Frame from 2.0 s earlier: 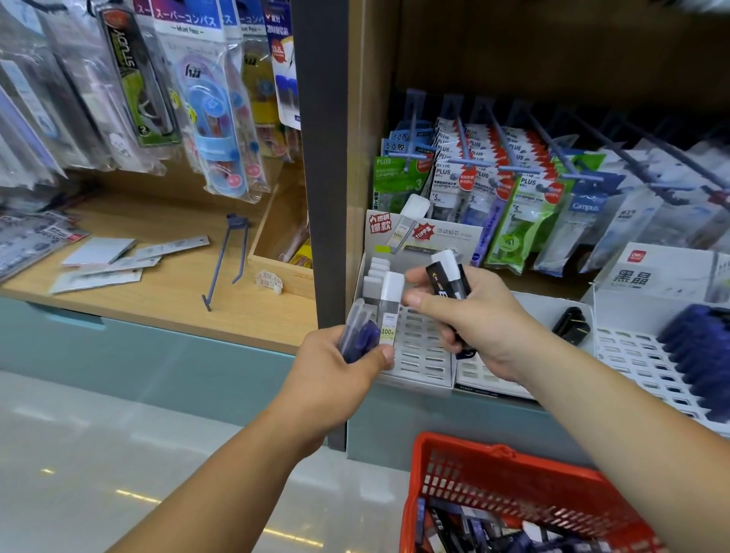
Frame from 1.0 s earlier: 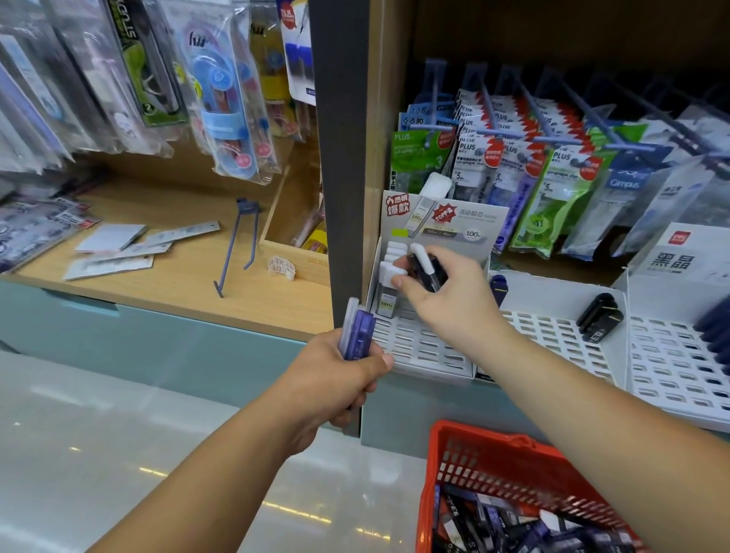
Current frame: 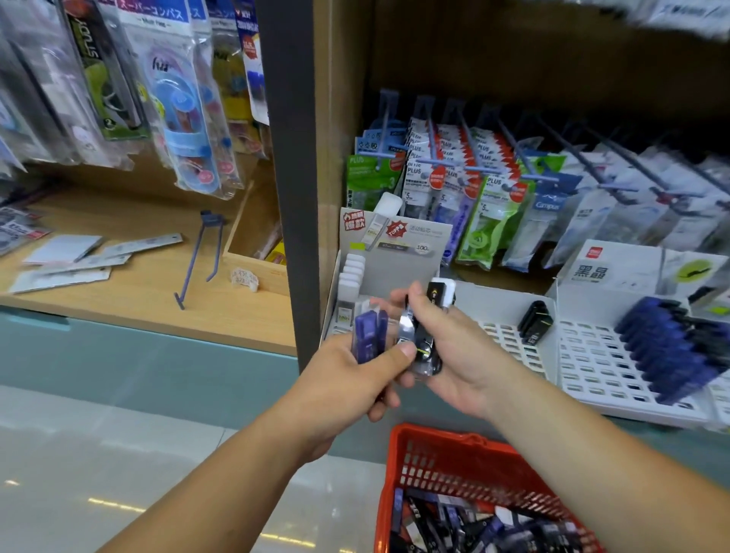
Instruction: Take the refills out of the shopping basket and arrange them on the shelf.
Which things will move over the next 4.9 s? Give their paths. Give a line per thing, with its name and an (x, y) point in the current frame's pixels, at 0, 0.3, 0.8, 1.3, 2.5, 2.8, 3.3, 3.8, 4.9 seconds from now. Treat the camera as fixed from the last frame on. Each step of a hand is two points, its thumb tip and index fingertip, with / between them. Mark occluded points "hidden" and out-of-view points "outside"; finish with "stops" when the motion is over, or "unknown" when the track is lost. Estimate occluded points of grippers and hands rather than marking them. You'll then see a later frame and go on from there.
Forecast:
white-capped clear refill case: (443, 299) (465, 292) (420, 345) (402, 358) (353, 309) (351, 307) (344, 309) stops
black refill case: (427, 336) (463, 297) (431, 368) (389, 386) (327, 391) (326, 388) (332, 384) (361, 373) (609, 339)
black refill case: hidden hidden (445, 352) (425, 368) (384, 296) (381, 292) (376, 300) (413, 344) (630, 338)
black refill case: hidden (387, 315) (386, 313) (370, 320) (313, 334) (311, 331) (316, 327) (337, 314) (524, 317)
blue HB refill case: (367, 335) (349, 326) (355, 330) (331, 332) (280, 338) (278, 337) (280, 335) (301, 324) (484, 319)
dark blue 0.3 refill case: hidden (400, 312) (373, 315) (353, 319) (297, 329) (294, 328) (299, 324) (319, 314) (501, 311)
translucent white refill cases: (359, 319) (366, 317) (352, 308) (322, 312) (271, 325) (268, 322) (269, 320) (290, 309) (477, 302)
left hand: (409, 345)/(409, 358) (391, 333)/(397, 339) (385, 337)/(389, 330) (370, 344)/(371, 337) (310, 350)/(310, 341) (309, 346)/(306, 337) (317, 345)/(313, 342) (337, 334)/(334, 328) (520, 338)/(513, 332)
right hand: (410, 283)/(387, 298) (424, 286)/(435, 306) (396, 347)/(403, 365) (375, 345)/(377, 364) (352, 303)/(351, 292) (347, 304)/(361, 288) (347, 300)/(350, 292) (408, 265)/(373, 325) (574, 334)/(573, 324)

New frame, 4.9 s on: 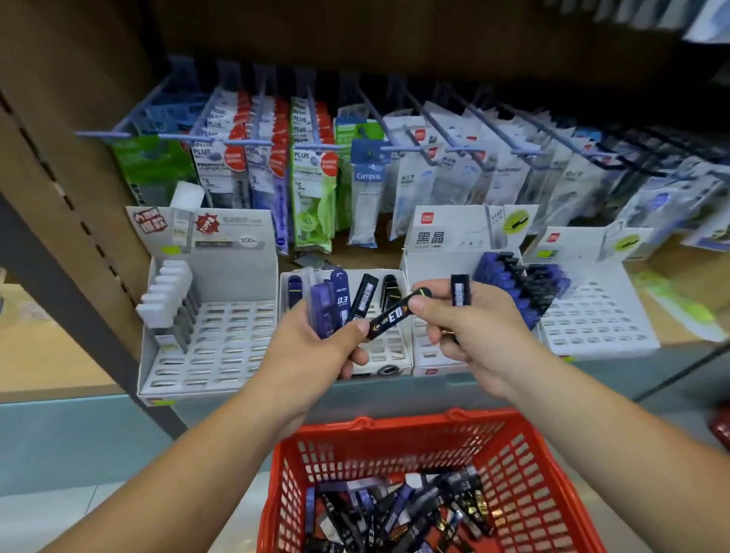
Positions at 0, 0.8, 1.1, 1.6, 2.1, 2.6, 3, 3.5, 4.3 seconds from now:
black refill case: (460, 299) (431, 290) (422, 292) (413, 310) (384, 338) (405, 306) (393, 302) (409, 298) (396, 315)
black refill case: (363, 298) (360, 321) (356, 321) (353, 314) (338, 297) (338, 331) (350, 321) (349, 325) (357, 328)
blue HB refill case: (323, 308) (331, 326) (326, 326) (328, 321) (321, 306) (324, 322) stops
dark blue 0.3 refill case: (340, 295) (345, 320) (340, 320) (339, 300) (322, 280) (333, 301) (327, 293) (325, 293) (323, 297)
translucent white refill cases: (313, 291) (321, 313) (316, 312) (314, 308) (297, 295) (311, 309) (305, 306) (302, 303) (299, 306)
blue HB refill case: hidden hidden hidden hidden (310, 297) (314, 304) (317, 309) (315, 308) (311, 312)
left hand: (360, 320)/(356, 315) (364, 341)/(364, 344) (361, 341)/(363, 343) (367, 333)/(356, 339) (355, 315)/(350, 312) (355, 343)/(351, 341) (361, 332)/(352, 328) (352, 334)/(346, 326) (354, 331)/(348, 329)
right hand: (412, 304)/(413, 294) (401, 302)/(411, 300) (396, 305)/(400, 300) (413, 249)/(383, 288) (368, 327)/(370, 316) (410, 301)/(415, 287) (400, 292)/(409, 285) (421, 285)/(427, 281) (394, 315)/(399, 313)

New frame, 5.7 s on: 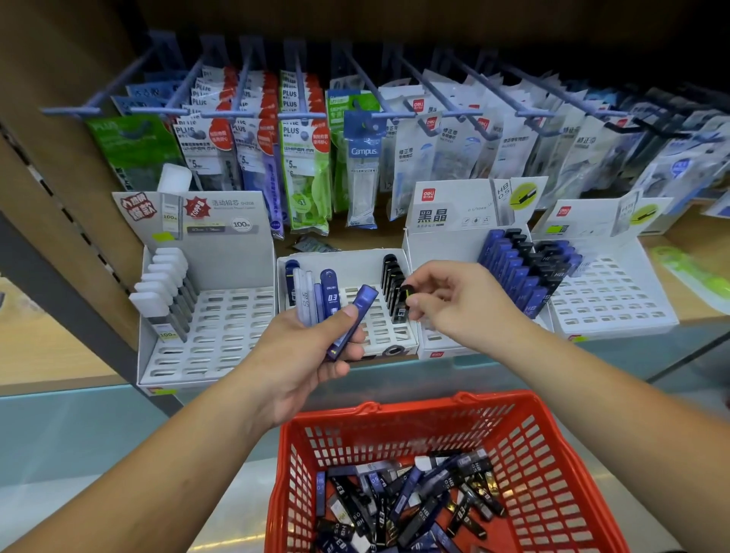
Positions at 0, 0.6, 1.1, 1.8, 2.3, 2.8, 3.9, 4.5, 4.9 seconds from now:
blue HB refill case: (352, 319) (403, 298) (534, 271) (478, 249) (474, 253) hidden (472, 252) stops
dark blue 0.3 refill case: (331, 295) (377, 276) (465, 287) (441, 271) (452, 269) (366, 275) (303, 279) (300, 288) (301, 289)
translucent white refill cases: (305, 296) (347, 276) (457, 275) (404, 266) (415, 265) (314, 268) (228, 292) (220, 296) (232, 294)
blue HB refill case: (319, 302) (362, 282) (469, 283) (420, 276) (429, 276) (330, 279) (245, 317) (244, 311) (258, 309)
left hand: (354, 307)/(359, 318) (400, 285)/(407, 310) (491, 316)/(488, 307) (447, 293)/(449, 280) (457, 293)/(454, 285) (361, 300)/(365, 294) (255, 310)/(265, 315) (247, 318)/(256, 318) (256, 318)/(270, 315)
right hand: (414, 300)/(408, 297) (421, 281)/(407, 258) (561, 260)/(567, 245) (489, 237)/(481, 229) (481, 239)/(476, 234) (377, 259)/(368, 245) (308, 267)/(303, 251) (304, 275)/(303, 271) (299, 279)/(290, 269)

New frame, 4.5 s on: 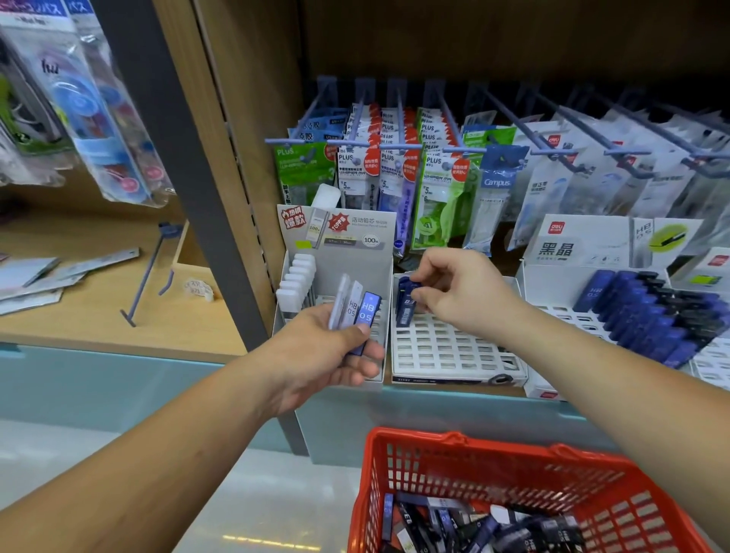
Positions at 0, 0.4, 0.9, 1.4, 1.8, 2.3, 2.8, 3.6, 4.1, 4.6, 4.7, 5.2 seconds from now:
translucent white refill cases: (346, 302) (357, 302) (372, 307) (435, 312) (567, 274) (637, 299) (626, 283) (595, 294) (590, 299) (583, 300) stops
blue HB refill case: (364, 319) (378, 319) (392, 324) (466, 344) (523, 362) (573, 290) (617, 259) (572, 260) (596, 264) (592, 273) (599, 274) outside
left hand: (367, 326)/(372, 327) (377, 327)/(386, 327) (390, 333)/(398, 328) (456, 348)/(458, 350) (512, 374)/(508, 370) (559, 312)/(572, 313) (609, 271)/(627, 252) (578, 275)/(577, 267) (585, 275)/(585, 283) (578, 297)/(595, 286) (576, 298)/(602, 286) outside
right hand: (417, 293)/(421, 290) (413, 296)/(406, 286) (405, 274)/(403, 281) (442, 306)/(429, 287) (579, 251)/(575, 242) (641, 277)/(650, 270) (664, 259)/(671, 247) (614, 283)/(623, 274) (597, 279)/(616, 278) (596, 276)/(587, 273) (595, 280)/(578, 274) outside

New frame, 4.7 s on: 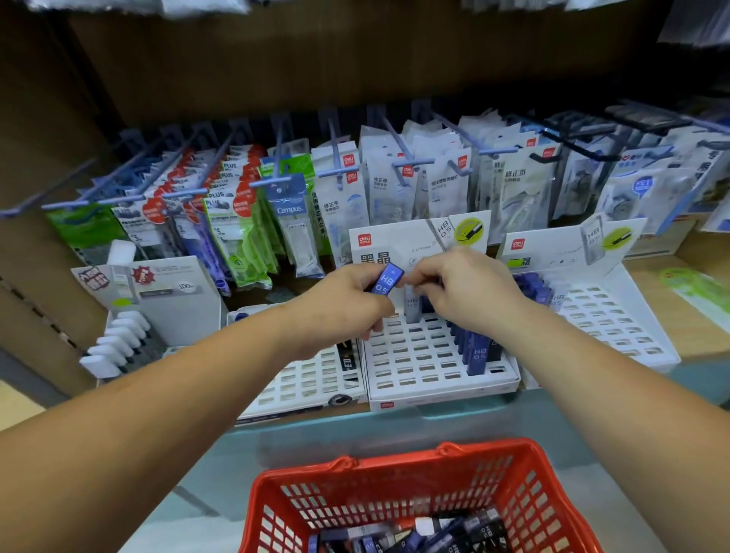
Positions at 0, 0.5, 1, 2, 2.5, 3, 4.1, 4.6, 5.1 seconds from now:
blue HB refill case: (387, 280) (505, 291) (565, 295) (544, 301) stops
left hand: (388, 305)/(406, 289) (515, 328)/(517, 314) (547, 371)/(546, 344) (411, 536)/(424, 523) outside outside outside outside outside
right hand: (417, 282)/(404, 279) (520, 286)/(521, 268) (581, 295)/(588, 281) (470, 511)/(515, 543) outside outside outside outside outside

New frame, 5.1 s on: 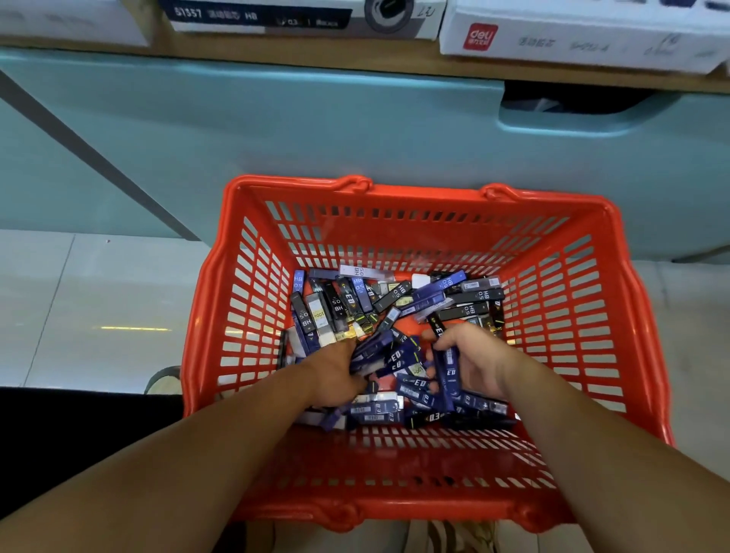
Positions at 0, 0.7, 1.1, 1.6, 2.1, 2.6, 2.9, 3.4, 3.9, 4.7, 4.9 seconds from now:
bunch of blue and white refill cases: (372, 350) (359, 283) (372, 249) (388, 60) outside hidden hidden hidden outside outside outside
bunch of black and blue refill cases: (445, 363) (432, 335) (479, 303) hidden outside hidden hidden hidden hidden outside outside
blue HB refill case: hidden hidden (517, 373) hidden outside hidden hidden outside outside outside outside
left hand: (366, 380)/(363, 363) (394, 308)/(388, 295) (405, 295)/(402, 280) (502, 246)/(504, 173) outside unknown
right hand: (436, 352)/(419, 345) (385, 344)/(397, 338) (435, 293)/(435, 286) unknown

